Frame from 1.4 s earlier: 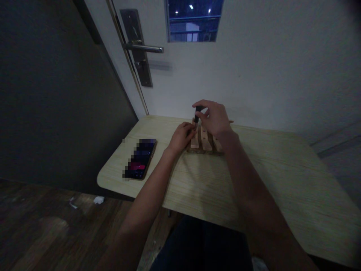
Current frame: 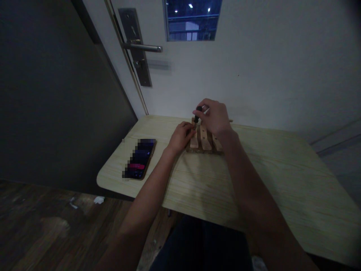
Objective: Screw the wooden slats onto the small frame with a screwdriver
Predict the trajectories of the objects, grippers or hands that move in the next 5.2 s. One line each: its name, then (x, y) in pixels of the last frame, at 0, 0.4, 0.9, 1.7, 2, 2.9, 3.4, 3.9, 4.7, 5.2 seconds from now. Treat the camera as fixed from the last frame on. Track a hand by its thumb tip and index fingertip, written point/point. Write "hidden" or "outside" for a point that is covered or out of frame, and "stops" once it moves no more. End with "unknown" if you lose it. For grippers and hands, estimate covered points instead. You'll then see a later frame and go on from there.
left hand: (195, 131)/(196, 129) (195, 131)/(196, 128) (195, 130)/(196, 129) (192, 130)/(197, 128) (192, 130)/(197, 128) (192, 130)/(197, 128) (185, 128)/(189, 126) (184, 133)/(186, 132) (194, 133)/(193, 131) (194, 135)/(193, 132)

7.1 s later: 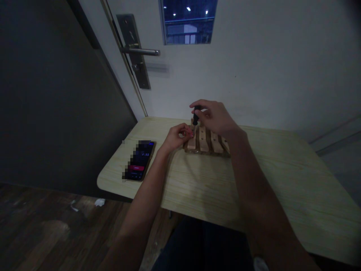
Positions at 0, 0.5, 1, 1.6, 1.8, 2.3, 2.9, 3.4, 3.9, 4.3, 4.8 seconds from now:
right hand: (195, 112)/(187, 110) (191, 115)/(192, 109) (197, 115)/(189, 108) (192, 115)/(191, 109) (196, 113)/(188, 106) (190, 116)/(190, 110) (195, 115)/(190, 111) (192, 116)/(196, 112) (199, 115)/(190, 109) (199, 115)/(191, 111) (194, 117)/(193, 112)

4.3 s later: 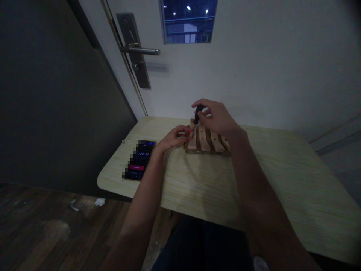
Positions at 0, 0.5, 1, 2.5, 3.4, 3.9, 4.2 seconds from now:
right hand: (199, 115)/(191, 110) (194, 116)/(193, 111) (194, 114)/(192, 112) (194, 112)/(189, 109) (194, 114)/(187, 110) (188, 116)/(187, 112) (191, 120)/(187, 111)

